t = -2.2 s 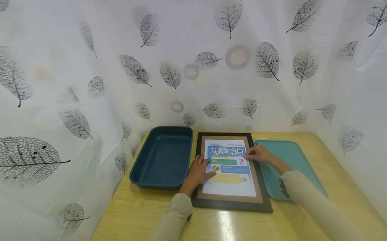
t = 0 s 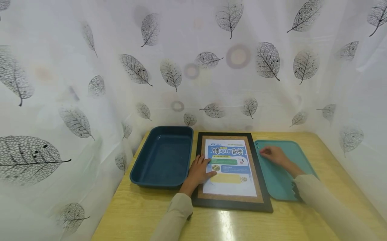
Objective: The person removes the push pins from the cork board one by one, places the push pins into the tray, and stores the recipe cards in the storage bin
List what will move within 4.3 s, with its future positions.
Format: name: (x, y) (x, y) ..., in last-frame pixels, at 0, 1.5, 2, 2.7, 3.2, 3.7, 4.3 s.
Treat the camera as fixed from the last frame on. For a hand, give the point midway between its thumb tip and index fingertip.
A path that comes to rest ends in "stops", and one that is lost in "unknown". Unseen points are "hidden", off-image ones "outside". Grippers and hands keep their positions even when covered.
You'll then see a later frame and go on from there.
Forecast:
right hand: (261, 154) (250, 156) stops

